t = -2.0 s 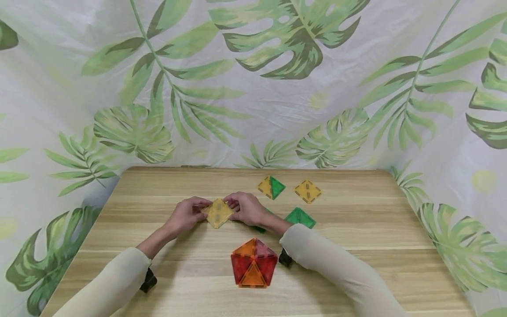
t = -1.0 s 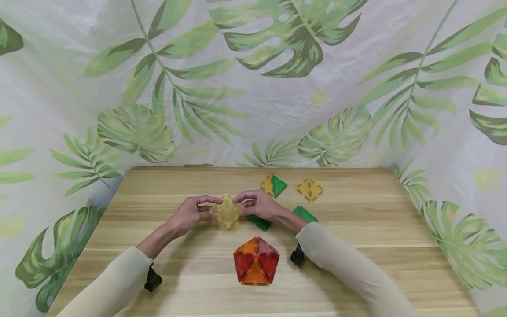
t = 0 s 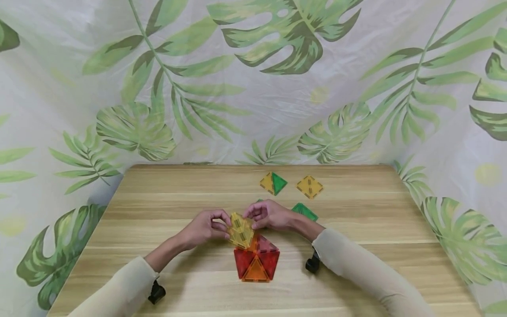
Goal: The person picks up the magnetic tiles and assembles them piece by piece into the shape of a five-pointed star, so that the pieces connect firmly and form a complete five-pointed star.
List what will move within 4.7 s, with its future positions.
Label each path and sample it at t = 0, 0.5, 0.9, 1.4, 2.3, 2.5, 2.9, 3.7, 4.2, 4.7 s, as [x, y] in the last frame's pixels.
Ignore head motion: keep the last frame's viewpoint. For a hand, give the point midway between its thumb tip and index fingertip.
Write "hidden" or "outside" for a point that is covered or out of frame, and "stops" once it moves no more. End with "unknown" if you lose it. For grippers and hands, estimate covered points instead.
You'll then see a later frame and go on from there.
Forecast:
yellow magnetic tile pair: [241, 230] [244, 235] [245, 235] [243, 235] [242, 240] [240, 245] [241, 249] stops
left hand: [221, 232] [225, 236] [226, 238] [224, 226] [231, 235] [228, 239] [228, 240] [234, 206] [242, 209] [243, 207]
right hand: [239, 222] [241, 226] [240, 228] [248, 227] [254, 252] [255, 249] [258, 244] [260, 209] [256, 213] [254, 212]

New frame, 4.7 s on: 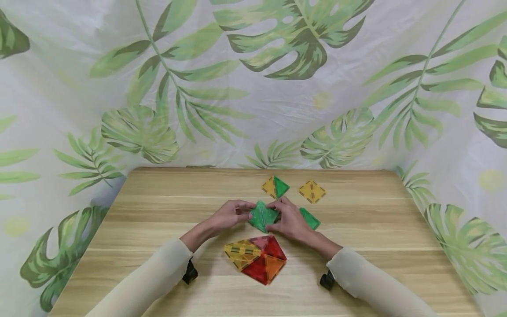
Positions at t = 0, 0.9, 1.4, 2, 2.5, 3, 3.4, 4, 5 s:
red and orange pentagon of magnetic tiles: [264, 260] [264, 260] [264, 260] [264, 260] [264, 260] [264, 263] [265, 261] [266, 252] [265, 240]
yellow magnetic tile pair: [241, 254] [241, 254] [241, 254] [241, 254] [241, 254] [241, 254] [241, 254] [242, 258] [254, 261]
green magnetic tile pair: [263, 217] [262, 211] [259, 219] [258, 229] [258, 232] [257, 232] [258, 235] [249, 232] [240, 242]
left hand: [245, 210] [244, 208] [240, 216] [241, 226] [241, 229] [243, 215] [256, 217] [244, 224] [232, 227]
right hand: [256, 216] [259, 207] [256, 214] [255, 225] [254, 226] [259, 238] [257, 254] [261, 249] [257, 230]

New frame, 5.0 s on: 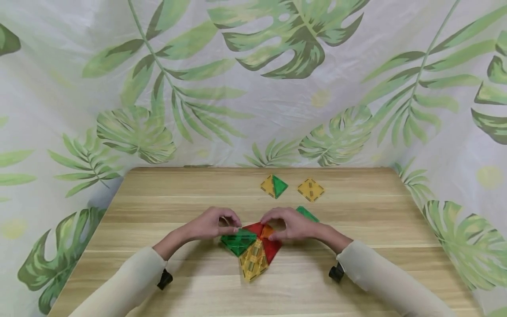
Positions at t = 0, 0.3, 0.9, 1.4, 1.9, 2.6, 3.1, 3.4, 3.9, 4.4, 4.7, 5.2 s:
yellow and green magnetic tile pair: [274, 186] [274, 186] [273, 187] [273, 187] [272, 187] [268, 193] [267, 192] [265, 192] [260, 195] [255, 206] [253, 212] [253, 218]
left hand: [230, 227] [235, 202] [244, 182] [251, 186] [251, 185] [252, 186] [250, 186] [248, 187] [241, 194] [237, 203] [236, 210] [236, 216]
right hand: [256, 229] [260, 210] [272, 184] [268, 187] [265, 188] [262, 190] [262, 188] [260, 188] [259, 192] [252, 203] [251, 211] [250, 214]

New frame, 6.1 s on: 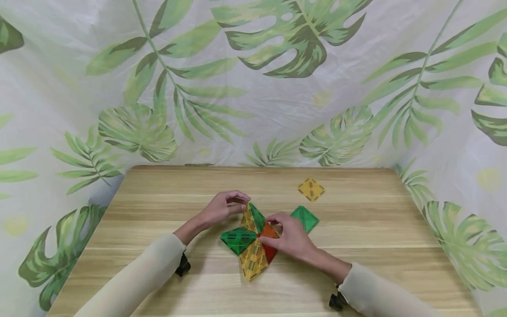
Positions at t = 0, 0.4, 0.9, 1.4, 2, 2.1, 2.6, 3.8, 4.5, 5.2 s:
red and orange pentagon of magnetic tiles: [267, 240] [268, 239] [268, 237] [265, 222] stops
yellow magnetic tile pair: [253, 260] [253, 261] [257, 258] [275, 242] stops
green magnetic tile pair: [238, 240] [238, 239] [237, 242] [251, 243] stops
yellow and green magnetic tile pair: [253, 217] [254, 219] [249, 221] [243, 222] [241, 227] stops
green magnetic tile pair: [304, 218] [304, 218] [304, 218] [304, 218] [304, 218] [304, 218] [301, 224] [301, 227] [299, 224] [277, 215]
left hand: [239, 204] [247, 208] [240, 210] [228, 216] [245, 208] [254, 206] [272, 207] [284, 216] [281, 209] [260, 202]
right hand: [253, 228] [249, 240] [251, 238] [260, 225] [277, 214] [284, 212] [297, 215] [295, 219] [294, 212] [276, 203]

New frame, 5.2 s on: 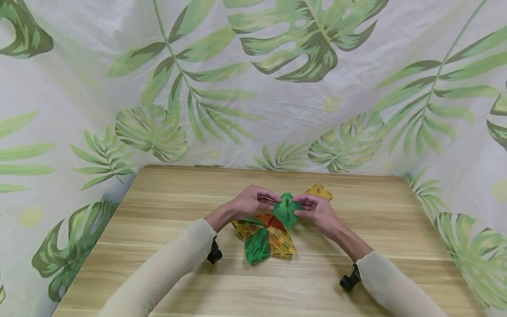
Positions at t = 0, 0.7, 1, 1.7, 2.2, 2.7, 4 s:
yellow magnetic tile pair: [281, 243] [281, 243] [281, 243] [281, 243] [282, 244] [283, 242] [296, 233]
green magnetic tile pair: [257, 247] [257, 247] [257, 247] [257, 247] [258, 246] [260, 247] [291, 255]
yellow and green magnetic tile pair: [247, 226] [247, 226] [247, 226] [247, 226] [246, 227] [247, 229] [266, 256]
green magnetic tile pair: [287, 210] [269, 205] [265, 206] [262, 209] [261, 210] [260, 212] [260, 235]
left hand: [268, 205] [252, 201] [248, 201] [247, 206] [254, 200] [257, 207] [266, 193]
right hand: [283, 207] [264, 202] [260, 202] [259, 204] [268, 221] [279, 240] [310, 197]

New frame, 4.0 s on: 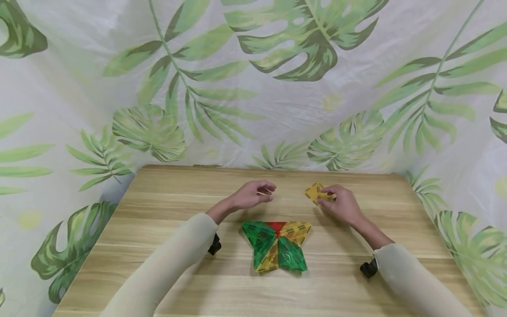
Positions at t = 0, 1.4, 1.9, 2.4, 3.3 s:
yellow magnetic tile pair: [318, 194] [308, 196] [304, 196] [294, 197] [276, 212]
left hand: [265, 192] [289, 195] [286, 192] [276, 193] [258, 210]
right hand: [309, 196] [302, 196] [299, 192] [290, 194] [275, 210]

